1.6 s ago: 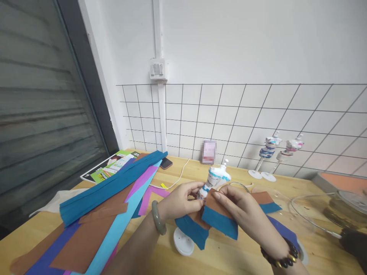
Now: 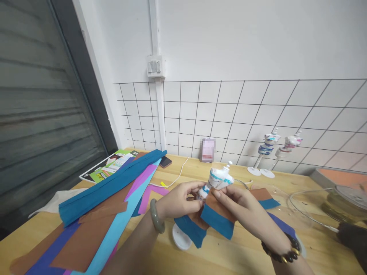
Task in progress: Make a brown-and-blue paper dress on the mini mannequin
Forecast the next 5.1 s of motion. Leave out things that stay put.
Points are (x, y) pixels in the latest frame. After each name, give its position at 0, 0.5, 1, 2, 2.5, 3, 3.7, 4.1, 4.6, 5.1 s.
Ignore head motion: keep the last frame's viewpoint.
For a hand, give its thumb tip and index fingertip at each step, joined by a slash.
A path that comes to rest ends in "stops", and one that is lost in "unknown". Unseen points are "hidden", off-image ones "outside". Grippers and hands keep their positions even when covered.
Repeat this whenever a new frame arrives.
white mini mannequin with paper skirt: (205, 192) (204, 192) (204, 196) (198, 192) (196, 192) (195, 191) (195, 191) (196, 189) (198, 189) (200, 190)
brown-and-blue paper strip: (225, 212) (226, 212) (222, 215) (216, 214) (214, 214) (213, 213) (212, 213) (211, 211) stops
left hand: (205, 204)/(217, 186) (205, 204)/(214, 185) (209, 196)/(211, 191) (201, 187)/(207, 179) (198, 188)/(203, 179) (196, 190)/(203, 177) (198, 191)/(202, 181) (198, 188)/(203, 178) (201, 187)/(204, 176) (202, 189)/(206, 182)
right hand: (214, 190)/(216, 205) (214, 189)/(215, 203) (208, 195)/(213, 209) (208, 195)/(207, 206) (204, 197)/(200, 203) (205, 197)/(200, 200) (207, 199)/(197, 197) (205, 196)/(200, 195) (206, 192)/(204, 196) (206, 190)/(208, 199)

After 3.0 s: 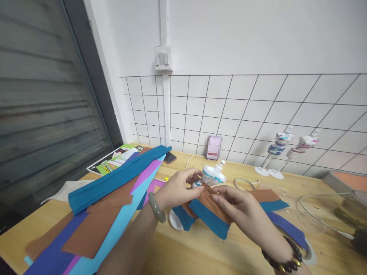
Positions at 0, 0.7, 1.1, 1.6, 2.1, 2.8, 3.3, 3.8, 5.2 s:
white mini mannequin with paper skirt: (202, 188) (203, 188) (204, 186) (206, 186) (208, 187) (207, 190) (195, 185) (195, 185) (203, 192)
brown-and-blue paper strip: (221, 211) (220, 211) (219, 209) (220, 207) (221, 207) (222, 207) (221, 194) (220, 194) (220, 207)
left hand: (204, 188)/(210, 174) (205, 188)/(210, 178) (206, 185)/(211, 176) (209, 185)/(212, 174) (210, 186)/(214, 180) (214, 187)/(213, 179) (201, 173)/(200, 171) (199, 172)/(198, 170) (210, 186)/(214, 182)
right hand: (213, 195)/(208, 197) (215, 197)/(204, 194) (213, 194)/(207, 193) (215, 189)/(211, 194) (215, 187)/(216, 197) (215, 188)/(216, 196) (211, 199)/(204, 198) (209, 203)/(204, 207) (213, 189)/(214, 199)

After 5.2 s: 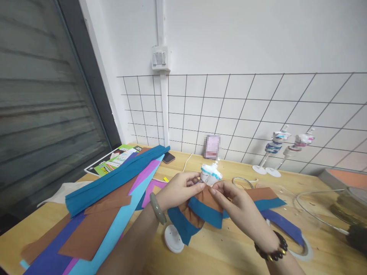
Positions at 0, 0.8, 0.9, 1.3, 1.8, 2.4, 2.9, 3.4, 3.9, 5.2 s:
left hand: (207, 185)/(212, 181) (206, 188)/(207, 178) (206, 189)/(208, 179) (207, 191)/(208, 178) (205, 189)/(206, 175) (205, 188)/(206, 174) (206, 196)/(209, 176) (207, 194)/(211, 177) (209, 193)/(214, 179) (211, 185)/(210, 177)
right hand: (211, 188)/(212, 198) (211, 191)/(208, 197) (211, 192)/(207, 196) (210, 190)/(209, 195) (211, 191)/(208, 197) (206, 199)/(205, 197) (209, 190)/(208, 198) (210, 188)/(210, 196) (210, 188)/(216, 197) (214, 190)/(211, 191)

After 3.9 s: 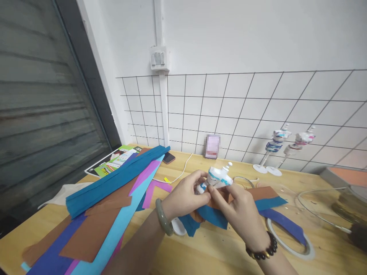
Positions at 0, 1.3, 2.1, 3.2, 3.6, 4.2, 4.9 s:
left hand: (210, 194)/(215, 179) (211, 185)/(211, 177) (211, 189)/(212, 176) (212, 197)/(213, 177) (210, 193)/(212, 174) (211, 193)/(215, 176) (212, 196)/(217, 177)
right hand: (211, 188)/(216, 197) (215, 190)/(211, 191) (216, 192)/(211, 196) (216, 195)/(211, 197) (217, 192)/(211, 193) (214, 193)/(211, 193) (214, 191)/(214, 196)

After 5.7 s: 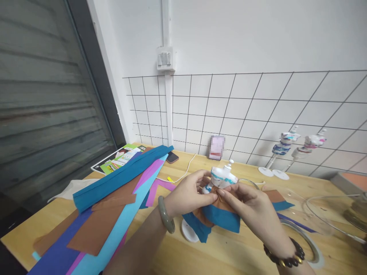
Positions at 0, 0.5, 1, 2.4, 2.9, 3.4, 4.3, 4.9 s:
white mini mannequin with paper skirt: (212, 191) (211, 193) (207, 196) (199, 193) (194, 190) (205, 193) stops
brown-and-blue paper strip: (228, 210) (228, 210) (226, 207) (226, 200) (224, 197) (222, 208) (224, 208) (226, 214)
small indigo paper scrap: (295, 223) (295, 223) (273, 192) (268, 194) (266, 193) (272, 194) (298, 221) (297, 230)
left hand: (217, 196)/(221, 178) (220, 195)/(222, 180) (216, 187)/(214, 178) (210, 178)/(206, 174) (204, 172)/(204, 168) (214, 187)/(221, 183) (215, 190)/(218, 182) (213, 197)/(218, 183)
right hand: (220, 191)/(221, 198) (219, 191)/(222, 200) (223, 189)/(220, 188) (215, 208)/(204, 205) (216, 214)/(203, 206) (217, 192)/(214, 191) (219, 192)/(219, 199) (217, 199)/(214, 203)

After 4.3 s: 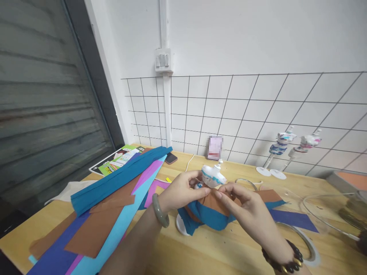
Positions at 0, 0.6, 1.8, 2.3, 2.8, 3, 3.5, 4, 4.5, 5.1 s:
small indigo paper scrap: (292, 220) (291, 228) stops
left hand: (213, 191)/(216, 182) (211, 198)/(216, 183) (217, 197)/(214, 185) (214, 195)/(213, 185) (212, 195)/(214, 186) (216, 197)/(213, 186) (210, 194)/(212, 188) (207, 194)/(213, 189) (207, 195)/(216, 189) (216, 195)/(215, 190)
right hand: (217, 192)/(217, 199) (214, 199)/(211, 203) (213, 193)/(218, 200) (213, 194)/(213, 201) (212, 193)/(214, 198) (212, 194)/(212, 195) (214, 196)/(211, 201) (214, 199)/(210, 202) (213, 194)/(212, 197) (213, 194)/(213, 195)

